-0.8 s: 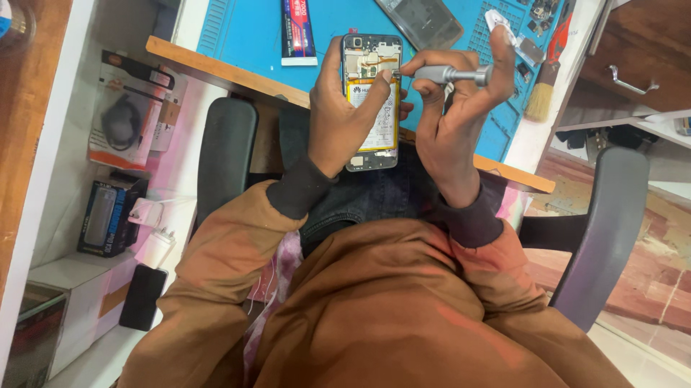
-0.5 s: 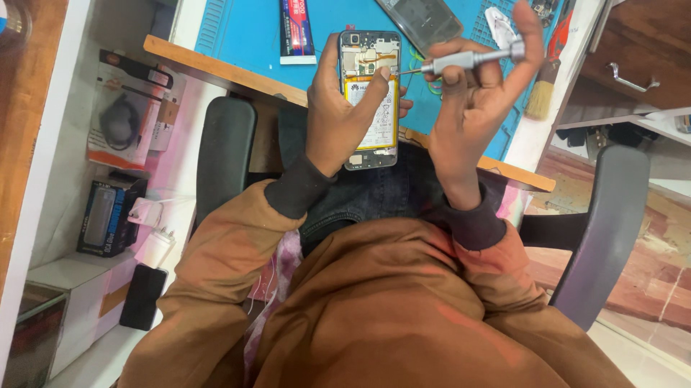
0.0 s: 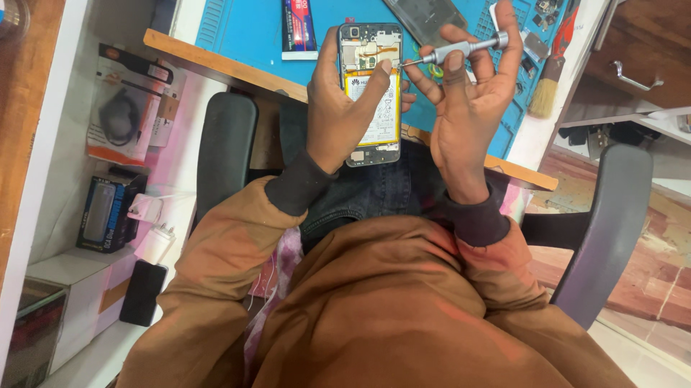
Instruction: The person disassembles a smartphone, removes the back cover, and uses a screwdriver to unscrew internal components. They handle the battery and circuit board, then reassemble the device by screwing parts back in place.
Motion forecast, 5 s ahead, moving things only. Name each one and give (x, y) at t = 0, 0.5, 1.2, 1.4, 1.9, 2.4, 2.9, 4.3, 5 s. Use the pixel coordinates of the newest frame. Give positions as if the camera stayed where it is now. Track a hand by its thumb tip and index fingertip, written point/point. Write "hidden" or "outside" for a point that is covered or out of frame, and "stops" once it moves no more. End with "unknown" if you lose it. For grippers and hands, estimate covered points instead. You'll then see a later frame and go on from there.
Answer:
silver precision screwdriver: (456, 52) (454, 52) (456, 52) (458, 52) (460, 57) (441, 58) stops
left hand: (388, 63)/(374, 35) (389, 68)/(372, 31) (389, 66)/(373, 35) (388, 68)/(372, 35) (388, 68)/(370, 33) (382, 67)/(360, 37) (384, 66)/(364, 36) (388, 66)/(373, 46) (390, 65)/(373, 38)
right hand: (453, 60)/(507, 14) (452, 56)/(503, 14) (451, 59)/(510, 12) (451, 57)/(521, 10) (448, 60)/(527, 22) (441, 62)/(472, 22) (433, 60)/(475, 7) (430, 74)/(472, 12) (429, 66)/(469, 12)

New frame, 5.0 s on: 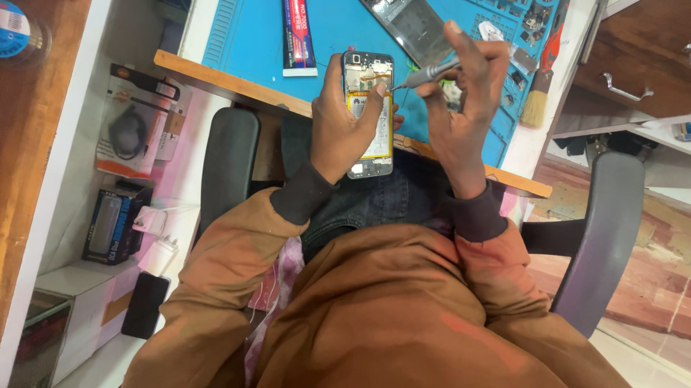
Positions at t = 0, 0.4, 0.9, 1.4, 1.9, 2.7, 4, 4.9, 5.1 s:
silver precision screwdriver: (431, 73) (431, 73) (474, 54) (479, 11) (476, 16) (450, 42) (411, 64) (405, 73) (408, 71)
left hand: (383, 83)/(366, 58) (385, 83)/(371, 65) (384, 84)/(365, 58) (384, 82)/(369, 59) (378, 83)/(368, 60) (367, 80)/(367, 56) (346, 68)/(369, 55) (321, 61)/(373, 56) (324, 68)/(379, 66)
right hand: (418, 83)/(452, 34) (417, 84)/(452, 36) (458, 55)/(533, 9) (466, 18)/outside (463, 20)/outside (446, 49)/(480, 2) (392, 76)/(442, 24) (418, 75)/(440, 34) (397, 79)/(445, 27)

